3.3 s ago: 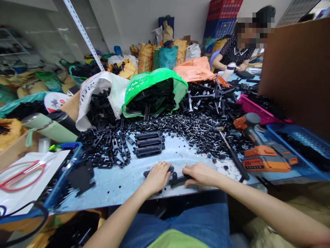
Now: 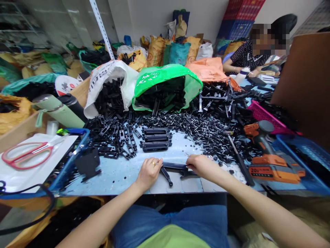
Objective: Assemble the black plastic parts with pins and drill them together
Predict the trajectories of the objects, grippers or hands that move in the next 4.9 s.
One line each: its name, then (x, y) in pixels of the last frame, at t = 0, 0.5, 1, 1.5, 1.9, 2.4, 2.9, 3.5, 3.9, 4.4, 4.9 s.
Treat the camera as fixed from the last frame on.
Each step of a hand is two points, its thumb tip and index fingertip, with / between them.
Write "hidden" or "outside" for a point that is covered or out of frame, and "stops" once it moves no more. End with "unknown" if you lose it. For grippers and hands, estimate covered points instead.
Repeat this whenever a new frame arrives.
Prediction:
black plastic stand base: (174, 166) (180, 164) (192, 202) (152, 162) (152, 162) (152, 162) (152, 156) stops
black plastic stand base: hidden hidden hidden hidden hidden hidden hidden hidden (176, 150) (177, 165) (178, 171)
left hand: (161, 165)/(164, 161) (182, 173)/(179, 161) (173, 198)/(188, 197) (161, 130)/(159, 119) outside (119, 14)/(142, 50) (166, 161)/(165, 147) (133, 128)/(132, 128) (136, 130)/(138, 126) (161, 160)/(162, 160) (159, 165)/(160, 159)
right hand: (189, 166)/(188, 168) (192, 174)/(196, 166) (197, 182)/(179, 179) (189, 150)/(185, 149) (111, 159)/(83, 171) (139, 176)/(95, 213) (170, 121)/(170, 122) (165, 111)/(162, 106) (173, 145)/(168, 140) (176, 153)/(170, 149) (176, 170)/(177, 154)

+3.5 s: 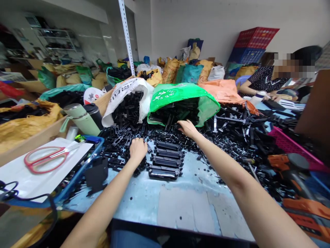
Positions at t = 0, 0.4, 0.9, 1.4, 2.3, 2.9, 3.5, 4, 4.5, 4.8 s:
black plastic stand base: hidden (193, 177) (194, 196) (192, 202) (194, 205) (197, 202) (189, 194) (190, 196) (188, 198) (188, 199)
short black plastic link: hidden hidden (171, 187) (172, 191) (175, 195) (179, 193) (180, 191) (182, 218) hidden hidden
left hand: (147, 143)/(145, 142) (149, 145)/(152, 141) (176, 187)/(176, 187) (173, 193)/(172, 183) (182, 198)/(180, 181) (182, 195)/(183, 181) (180, 191)/(183, 179) (184, 197)/(189, 191) unknown
right hand: (180, 128)/(177, 123) (190, 170)/(183, 163) (193, 182)/(185, 173) (190, 200)/(191, 179) (192, 193)/(185, 179) (192, 194)/(185, 177) (186, 198)/(184, 177) (206, 137)/(210, 130) (204, 115)/(210, 112) unknown

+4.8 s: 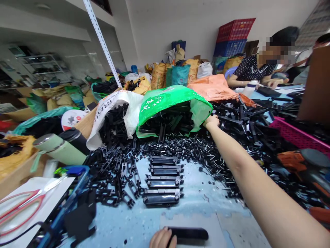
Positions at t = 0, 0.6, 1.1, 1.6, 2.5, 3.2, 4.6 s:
black plastic stand base: (193, 236) (191, 241) (180, 238) (180, 243) (199, 239) (199, 239) (199, 232)
long black plastic stand arm: hidden (239, 156) outside outside outside outside outside

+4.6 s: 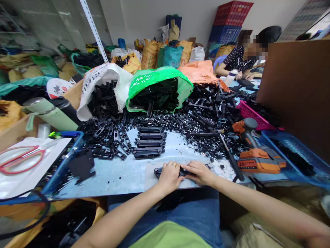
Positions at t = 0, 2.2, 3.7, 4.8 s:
orange and grey cordless drill: (252, 138) hidden (156, 127) (150, 150)
black plastic stand base: (173, 172) (152, 167) (147, 171) hidden
batch of assembled black plastic stands: (151, 138) hidden (147, 152) (147, 164)

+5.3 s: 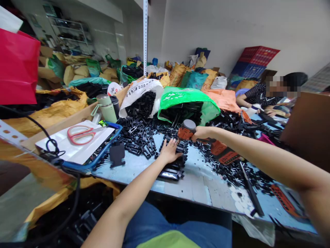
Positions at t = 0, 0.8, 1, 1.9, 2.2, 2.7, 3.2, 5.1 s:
orange and grey cordless drill: (201, 136) (205, 136) (207, 139) (201, 153) (204, 159) (278, 179) (301, 179) hidden
batch of assembled black plastic stands: (172, 156) (172, 158) (173, 158) (171, 152) (171, 152) (171, 152) (171, 152) (69, 226)
left hand: (183, 155)/(179, 144) (180, 151)/(177, 141) (183, 154)/(179, 145) (182, 181)/(178, 161) (182, 180)/(180, 163) (181, 179)/(179, 161) (178, 177)/(177, 162) (54, 221)/(30, 237)
right hand: (194, 142)/(192, 141) (199, 147)/(199, 147) (199, 149)/(199, 149) (197, 165)/(197, 163) (197, 172)/(198, 168) (237, 181)/(229, 171) (267, 170)/(273, 174) (71, 226)/(89, 197)

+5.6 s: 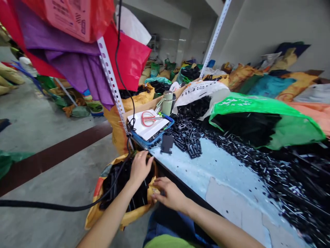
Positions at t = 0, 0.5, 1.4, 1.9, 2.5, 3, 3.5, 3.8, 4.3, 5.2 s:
black plastic stand base: hidden hidden (239, 136) (244, 197) (259, 204) (260, 197) (247, 209) (237, 200) (231, 193) (232, 192)
short black plastic link: hidden hidden (195, 121) (221, 174) (243, 184) (250, 189) (234, 200) (226, 205) (229, 208) hidden
long black plastic stand arm: hidden hidden hidden (324, 206) (324, 206) (324, 206) (324, 206) (316, 211) (271, 206) (283, 228)
left hand: (152, 158)/(150, 152) (193, 119)/(188, 115) (196, 125)/(195, 122) (224, 178)/(222, 171) (246, 187)/(245, 180) (250, 190)/(253, 181) (236, 195)/(248, 189) (232, 192)/(237, 194) (240, 202)/(244, 196) (253, 225)/(248, 201)
right hand: (153, 197)/(151, 186) (205, 205)/(200, 199) (239, 132)/(236, 133) (244, 205)/(240, 186) (258, 191)/(247, 178) (258, 199)/(260, 182) (269, 196)/(267, 184) (303, 212)/(285, 199) (264, 207)/(267, 208) (265, 225)/(269, 228)

